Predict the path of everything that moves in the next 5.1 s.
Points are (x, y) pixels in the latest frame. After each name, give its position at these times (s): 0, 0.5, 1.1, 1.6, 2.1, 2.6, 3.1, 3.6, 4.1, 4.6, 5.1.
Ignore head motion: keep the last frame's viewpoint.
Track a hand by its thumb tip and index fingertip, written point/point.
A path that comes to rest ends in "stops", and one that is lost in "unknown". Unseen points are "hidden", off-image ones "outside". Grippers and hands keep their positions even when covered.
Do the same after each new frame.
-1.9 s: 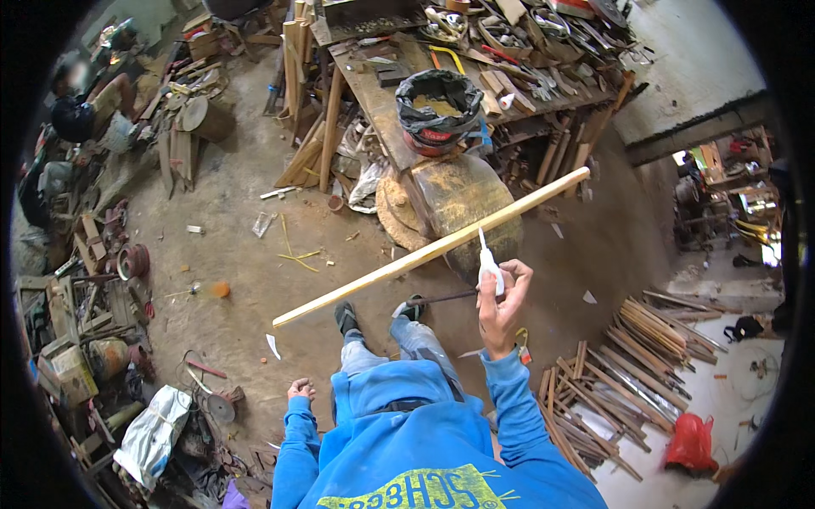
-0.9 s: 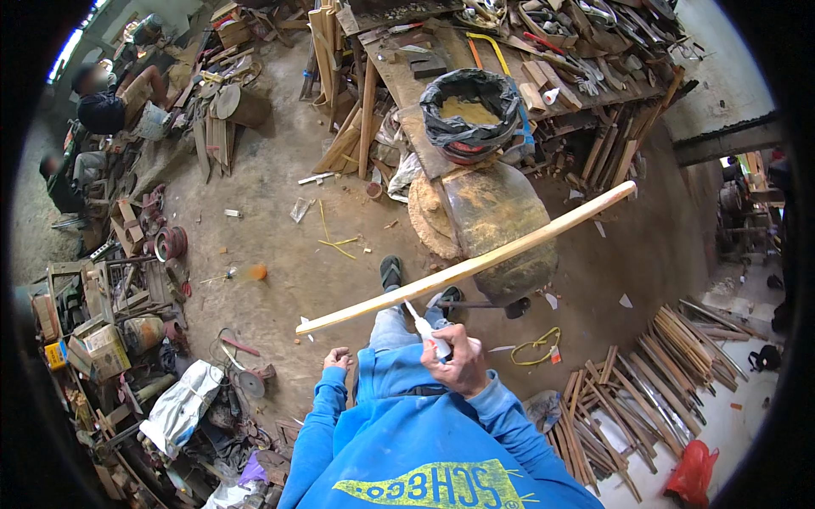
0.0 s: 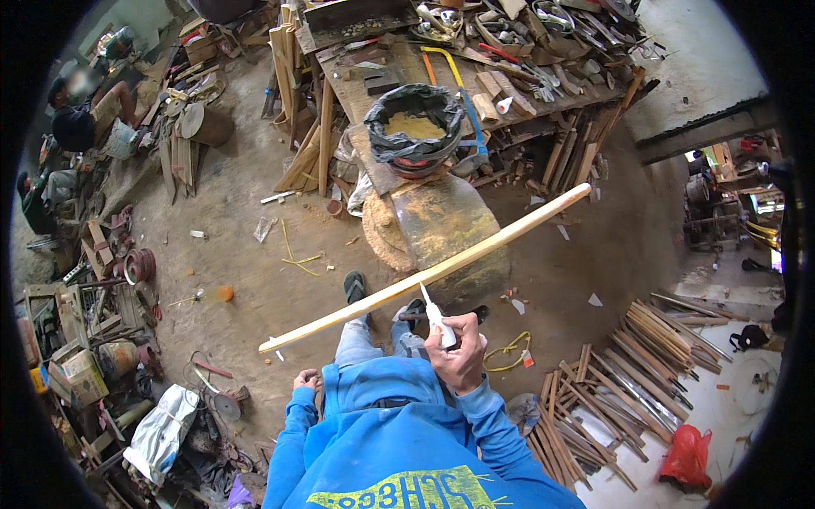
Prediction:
white glue bottle: (439, 323) (475, 304) (481, 303) (425, 335) (519, 279) (504, 286) (550, 255) (576, 239) (607, 215) (443, 126) hidden
long pale wooden sheath: (433, 274) (433, 274) (433, 274) (433, 274) (433, 274) (433, 274) (433, 274) (433, 274) (433, 274) (433, 274) (428, 224)
metal vise handle: (418, 317) (418, 317) (418, 317) (418, 317) hidden hidden hidden hidden hidden hidden (451, 299)
left hand: (315, 377)/(315, 370) (314, 377)/(314, 371) (317, 377)/(317, 371) (317, 375)/(317, 370) (322, 368)/(322, 361) (332, 372)/(332, 367) (333, 370)/(334, 364) (335, 372)/(333, 367) (340, 374)/(337, 370) (375, 336)/(360, 307) (395, 278)/(385, 271)
right hand: (430, 331)/(446, 323) (468, 308)/(484, 300) (475, 309)/(490, 301) (425, 341)/(438, 329) (516, 284)/(529, 276) (504, 292)/(515, 283) (548, 258)/(560, 256) (572, 239)/(583, 238) (602, 214)/(610, 217) (502, 157)/(514, 158) (453, 282)/(436, 282)

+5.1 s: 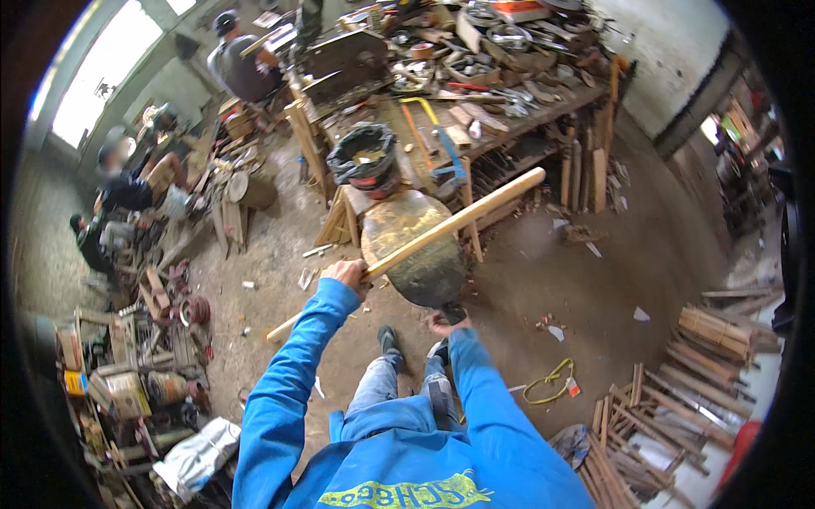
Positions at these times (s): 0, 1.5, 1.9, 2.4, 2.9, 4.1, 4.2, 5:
long pale wooden sheath: (414, 246) (592, 252) (516, 216) (482, 196) (479, 187) hidden hidden (560, 246)
left hand: (370, 282)/(363, 277) (489, 333)/(487, 318) (400, 438)/(401, 439) (418, 349)/(417, 350) (416, 342)/(416, 344) (403, 308)/(401, 310) (402, 299)/(400, 301) (595, 246)/(590, 247)
right hand: (457, 303)/(441, 304) (631, 214)/(637, 210) (522, 194)/(531, 196) (478, 179)/(485, 177) (471, 173)/(479, 169) (460, 182)/(470, 173) (462, 183)/(472, 174) (660, 308)/(653, 311)

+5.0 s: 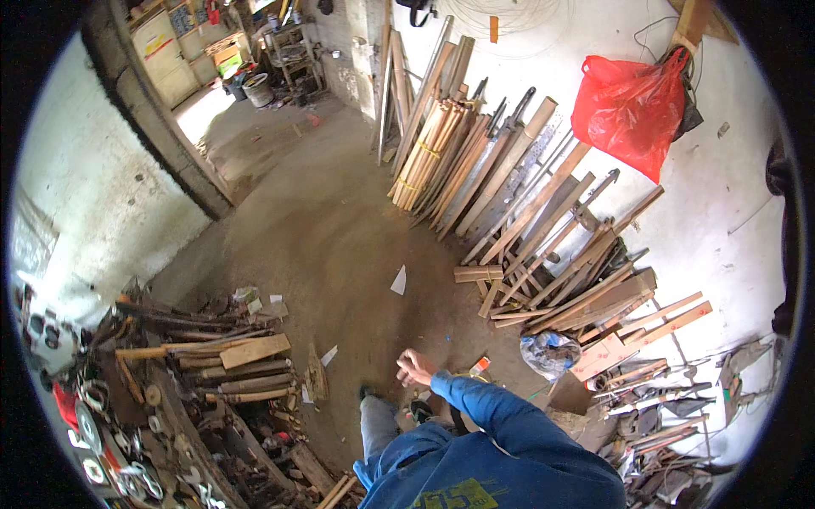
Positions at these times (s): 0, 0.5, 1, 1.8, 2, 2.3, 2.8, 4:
long pale wooden sheath: hidden hidden hidden (439, 84) (436, 57) (439, 27) (369, 132) (348, 136)
long pale wooden sheath: hidden hidden hidden (439, 83) (437, 56) (441, 27) (375, 133) (352, 138)
left hand: (332, 440)/(334, 439) (311, 319)/(314, 321) (318, 227)/(318, 234) (343, 167)/(341, 173) (397, 142)/(403, 146) (437, 110)/(451, 129) (377, 125)/(377, 128) (356, 135)/(360, 135)
right hand: (400, 360)/(402, 361) (457, 306)/(470, 309) (434, 120)/(457, 116) (454, 81)/(460, 80) (454, 51)/(460, 51) (441, 3)/outside (432, 89)/(443, 100) (447, 128)/(455, 129)

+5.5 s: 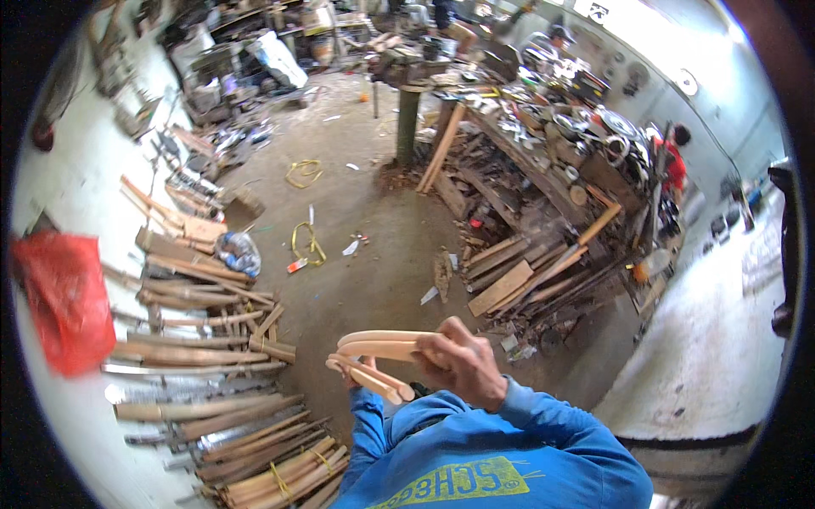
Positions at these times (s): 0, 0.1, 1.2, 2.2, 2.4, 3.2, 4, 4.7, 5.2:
long pale wooden sheath: (367, 382) (383, 355) (335, 86) (389, 118) (394, 118) (471, 135) (496, 151) (484, 144) (480, 157)
long pale wooden sheath: (378, 375) (396, 351) (339, 65) (395, 123) (400, 124) (455, 139) (452, 192) (482, 174) (477, 178)
pair of pale wooden sheaths: (392, 345) (413, 310) (380, 52) (483, 165) (484, 173) (485, 182) stops
left hand: (343, 359)/(349, 343) (357, 334)/(372, 322) (409, 160)/(404, 157) (403, 135)/(403, 131) (412, 140)/(411, 133) (465, 149)/(468, 147) (454, 185)/(457, 190) (479, 169)/(475, 166) (479, 177)/(477, 173)
right hand: (417, 364)/(419, 347) (446, 331)/(452, 317) (365, 44)/(383, 35) (479, 162)/(484, 162) (482, 168)/(484, 173) (469, 119)/(480, 119) (506, 148)/(507, 160) (492, 143)/(493, 151) (485, 157)/(485, 163)

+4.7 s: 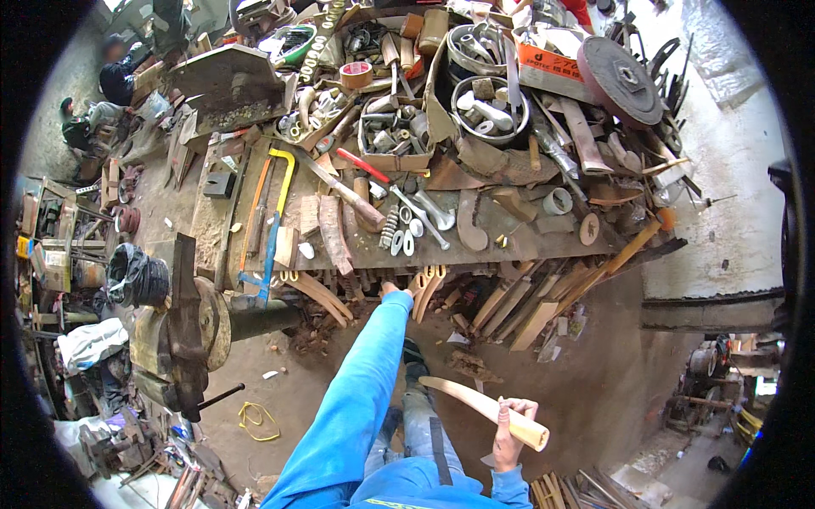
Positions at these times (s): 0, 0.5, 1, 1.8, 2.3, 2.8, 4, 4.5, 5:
long pale wooden sheath: (484, 406) (492, 413) (490, 403) (432, 451) outside outside (124, 458) (64, 370) (106, 388)
left hand: (405, 291)/(390, 285) (414, 295)/(395, 278) (408, 291)/(396, 280) (317, 435)/(313, 420) (204, 486)/(206, 478) (149, 460)/(153, 446) (91, 381)/(97, 374) (64, 373)/(65, 365) (134, 370)/(114, 353)
right hand: (502, 406)/(513, 408) (512, 423)/(517, 425) (505, 411)/(509, 412) outside unknown

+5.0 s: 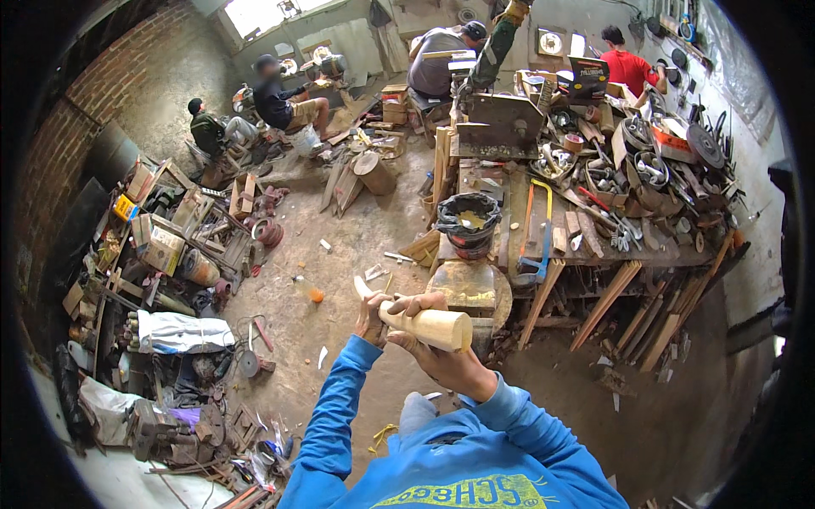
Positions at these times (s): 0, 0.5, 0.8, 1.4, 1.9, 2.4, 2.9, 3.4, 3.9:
white glue bottle: hidden hidden hidden (468, 222) (468, 222) (469, 214) (470, 206) (523, 291) (482, 331)
long pale wooden sheath: (402, 317) (417, 266) (393, 272) (372, 306) (381, 328) (385, 319) (378, 313) (364, 309) (369, 296)
left hand: (400, 323)/(385, 297) (367, 294)/(365, 273) (351, 291)/(354, 268) (392, 324)/(395, 310) (387, 325)/(382, 335) (382, 315)/(385, 332) (389, 308)/(384, 318) (403, 314)/(388, 313) (402, 309)/(385, 301)
right hand: (391, 340)/(405, 311) (435, 250)/(451, 240) (479, 261)/(483, 255) (474, 290)/(462, 281) (531, 248)/(532, 242) (485, 221)/(482, 217) (474, 212)/(470, 211) (514, 297)/(523, 283) (477, 329)/(487, 322)

